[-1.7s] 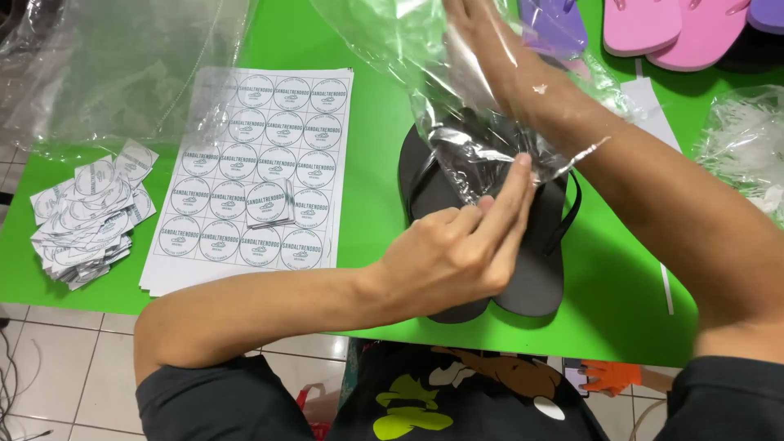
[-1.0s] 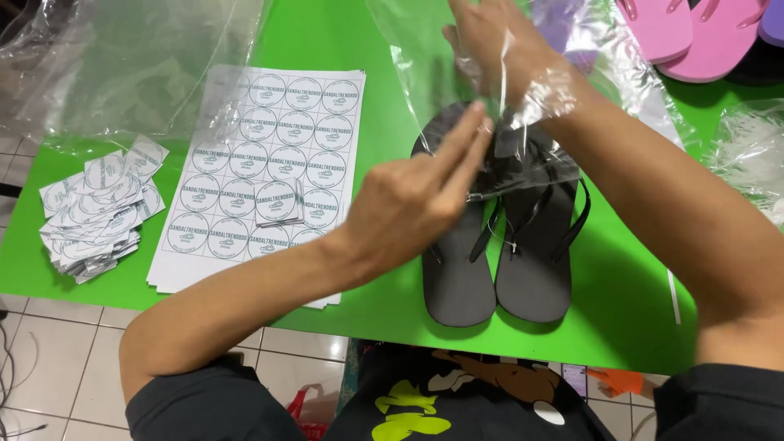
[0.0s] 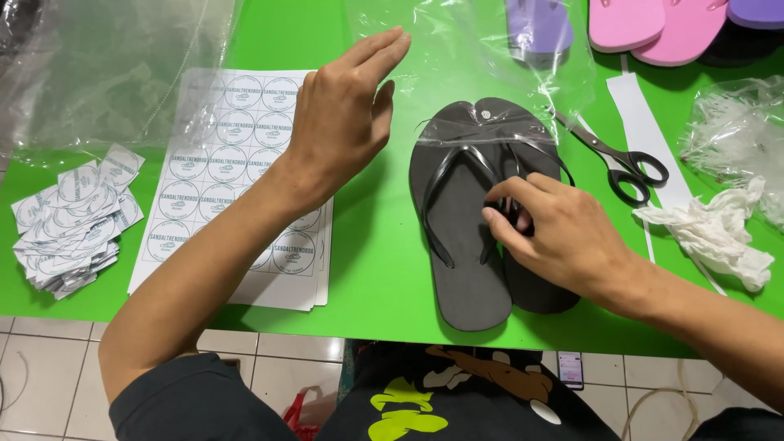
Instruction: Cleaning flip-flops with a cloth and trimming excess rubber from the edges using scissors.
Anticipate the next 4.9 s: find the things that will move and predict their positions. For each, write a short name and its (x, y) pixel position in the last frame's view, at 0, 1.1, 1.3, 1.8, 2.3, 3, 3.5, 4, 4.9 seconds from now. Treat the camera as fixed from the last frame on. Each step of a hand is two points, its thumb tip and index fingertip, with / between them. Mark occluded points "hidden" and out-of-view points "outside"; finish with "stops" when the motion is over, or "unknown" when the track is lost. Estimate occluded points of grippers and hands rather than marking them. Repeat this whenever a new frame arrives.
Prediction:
black flip-flop: (458, 218) (454, 215) (454, 215) (453, 223) (445, 225) (445, 223) (452, 237) (470, 236) (468, 240)
black flip-flop with size sticker: (527, 196) (526, 192) (529, 191) (512, 183) (504, 184) (524, 186) (524, 186) (532, 184) (522, 185)
left hand: (376, 87)/(408, 37) (381, 94)/(404, 43) (388, 94)/(407, 44) (388, 94)/(402, 45) (386, 98)/(399, 50) (389, 94)/(403, 46) (391, 96)/(408, 48) (389, 100)/(405, 51) (378, 102)/(414, 47)
right hand: (490, 216)/(488, 201) (501, 206)/(495, 151) (483, 193)/(489, 154) (463, 199)/(470, 146) (453, 207)/(466, 148) (428, 176)/(411, 154) (439, 169)/(451, 164) (474, 163)/(448, 158) (510, 184)/(518, 148)

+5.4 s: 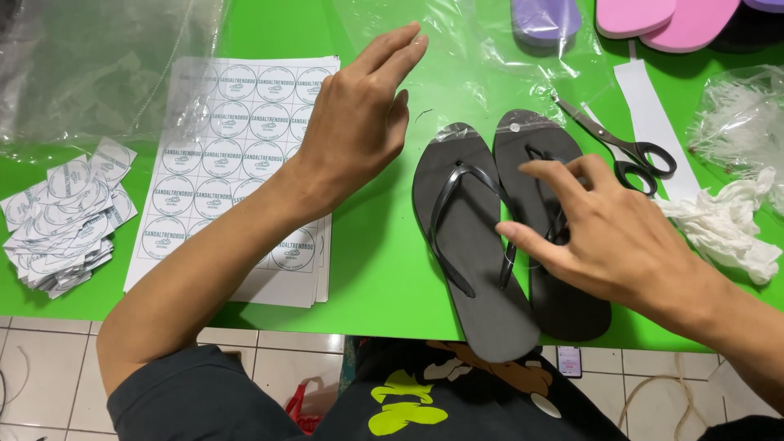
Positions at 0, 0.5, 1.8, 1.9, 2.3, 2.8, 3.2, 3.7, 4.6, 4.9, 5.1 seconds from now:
clear plastic bag: (475, 59) (466, 59) (465, 58) (454, 62) (472, 56) (472, 70) (466, 74) (467, 75) (461, 68) stops
black flip-flop: (472, 239) (505, 294) (430, 69) (413, 56) (422, 46) (416, 56) (407, 42) (403, 44) (397, 39) stops
black flip-flop with size sticker: (549, 220) (548, 226) (466, 57) (459, 54) (481, 62) (472, 60) (457, 43) (468, 31) stops
left hand: (384, 98)/(421, 39) (362, 113)/(431, 29) (386, 139)/(479, 95) (400, 154)/(486, 133) (418, 134)/(394, 113) (518, 259)/(519, 185) (521, 277)/(519, 204) (487, 199)/(448, 190) (480, 166)/(418, 123) (476, 164)/(424, 96) (472, 167)/(416, 92)
right hand: (504, 230)/(523, 171) (531, 245)/(504, 207) (430, 5)/outside (435, 3)/(442, 34) outside outside outside (451, 108)/(468, 67) (479, 93)/(476, 66) (506, 84)/(484, 68) (488, 101)/(475, 67)

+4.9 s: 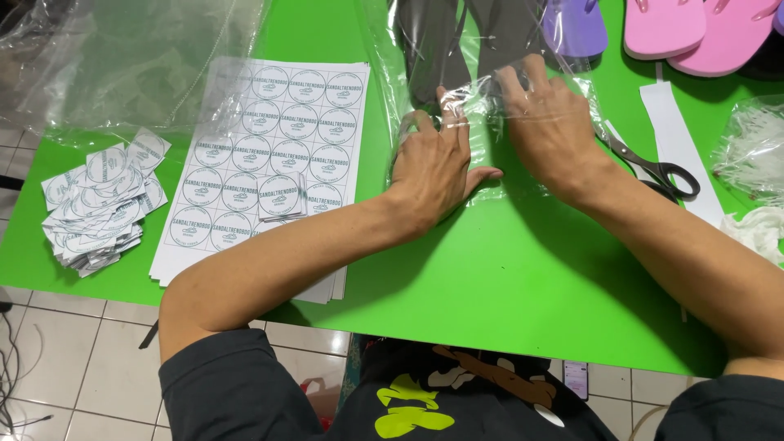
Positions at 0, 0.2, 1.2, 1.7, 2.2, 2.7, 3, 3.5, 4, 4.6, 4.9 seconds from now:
clear plastic bag: (490, 83) (488, 84) (475, 98) (475, 98) (475, 98) (475, 98) (477, 93) (485, 86) (467, 89) (467, 93) (469, 95)
black flip-flop with size sticker: (507, 44) (505, 45) (496, 56) stops
square paper logo label: (279, 195) (279, 195) (284, 196) (286, 197) (375, 191) (504, 182) (548, 149) (489, 137) (494, 86) stops
left hand: (500, 174)/(453, 106) (496, 178)/(447, 102) (365, 169)/(345, 116) (294, 221)/(288, 211) (300, 222)/(313, 210) (499, 227)/(504, 171) (449, 174)/(457, 124) (482, 85)/(465, 99) (464, 95)/(456, 101) (403, 248)/(422, 139) (367, 190)/(378, 171)
right hand: (535, 99)/(514, 82) (517, 114)/(506, 81) (542, 160)/(563, 123) (542, 221)/(537, 216) (530, 228)/(529, 222) (518, 200)/(519, 161) (571, 158)/(582, 151) (515, 151)/(503, 151) (513, 120)/(504, 109) (530, 240)/(531, 130) (581, 201)/(566, 175)

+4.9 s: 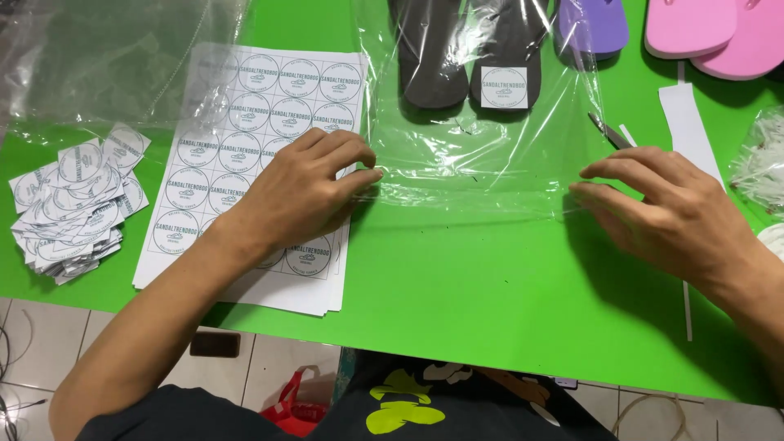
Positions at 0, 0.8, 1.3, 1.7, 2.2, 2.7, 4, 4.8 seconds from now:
clear plastic bag: (480, 96) (480, 91) (480, 93) (479, 93) (478, 92) (485, 87) (379, 11) (358, 16)
black flip-flop: (430, 49) (430, 49) (430, 49) (430, 49) (430, 49) (430, 49) outside outside
black flip-flop with size sticker: (508, 49) (508, 49) (508, 49) (508, 49) (508, 49) (508, 49) outside outside
square paper logo label: (503, 87) (503, 87) (503, 87) (503, 87) (503, 87) (503, 87) (385, 13) (385, 8)
left hand: (367, 196)/(379, 176) (362, 204)/(364, 193) (364, 182)/(367, 165) (366, 175)/(363, 171) (362, 176)/(367, 188) (405, 178)/(413, 171) outside outside
right hand: (594, 211)/(581, 184) (606, 199)/(600, 180) (606, 194)/(603, 172) (594, 178)/(605, 169) (591, 177)/(582, 162) (578, 183)/(557, 163) outside (475, 53)/(486, 2)

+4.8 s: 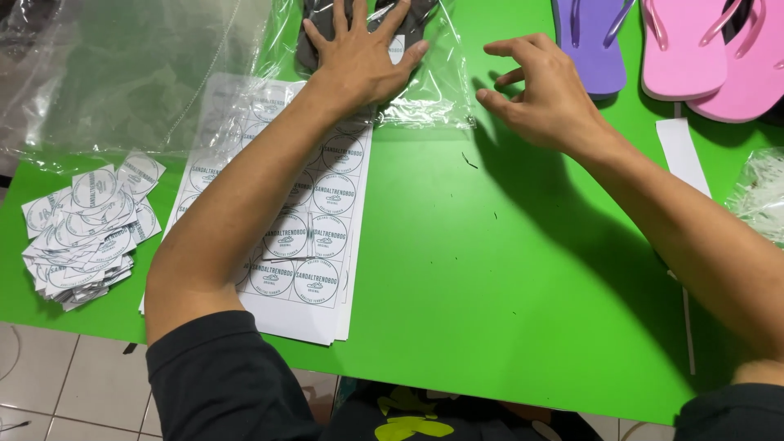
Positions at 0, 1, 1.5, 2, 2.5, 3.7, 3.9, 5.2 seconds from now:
black flip-flop with size sticker: (398, 31) (396, 48) stops
square paper logo label: (394, 49) (376, 49) stops
purple flip-flop with size sticker: (589, 44) (589, 44) (589, 44) (589, 44) (589, 44) (591, 77) (594, 67) (672, 169)
left hand: (428, 39)/outside (508, 211)/(479, 137) (546, 232)/(562, 182) (666, 312)/(662, 239) (458, 313)/(429, 228) (558, 96)/(587, 66) (609, 35)/(603, 32) (546, 260)/(551, 224)
right hand: (480, 93)/(490, 46) (635, 224)/(619, 191) (699, 218)/(690, 191) (727, 318)/(719, 300) outside (578, 347)/(591, 294) (627, 332)/(661, 286) (742, 266)/(724, 248)

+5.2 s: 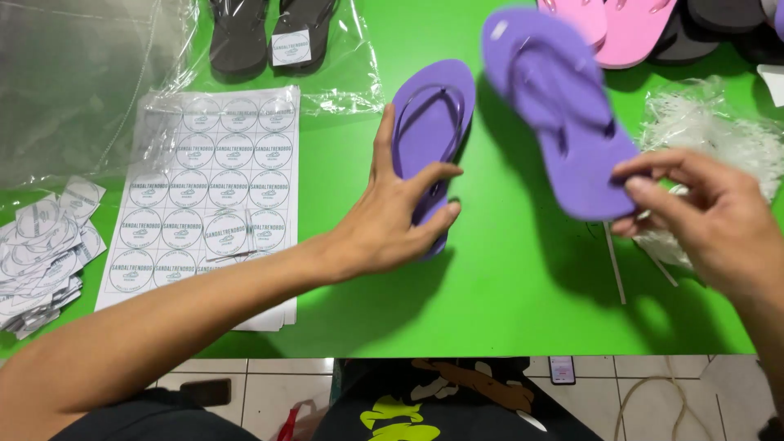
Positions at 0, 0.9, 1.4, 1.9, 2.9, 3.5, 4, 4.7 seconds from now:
purple flip-flop with size sticker: (561, 113) (496, 211) (501, 202) (501, 206) (487, 236) (487, 239) (481, 235) (487, 236)
purple flip-flop: (429, 153) (400, 220) (420, 207) (414, 209) (397, 243) stops
crumpled white cloth: (662, 239) (662, 239) (668, 224) (680, 184) (521, 174) (515, 178) (499, 184) (482, 183)
left hand: (456, 211)/(460, 179) (431, 286)/(441, 228) (474, 264)/(486, 187) (479, 286)/(493, 229) (466, 184)/(495, 129) (417, 185)/(404, 166) (433, 239)/(452, 189) (430, 240)/(457, 198)
right hand: (635, 191)/(620, 178) (534, 320)/(519, 279) (683, 234)/(701, 196) (714, 173)/(706, 148) (490, 175)/(505, 182) (502, 178)/(515, 187) (507, 159)/(488, 152) (484, 158)/(474, 158)

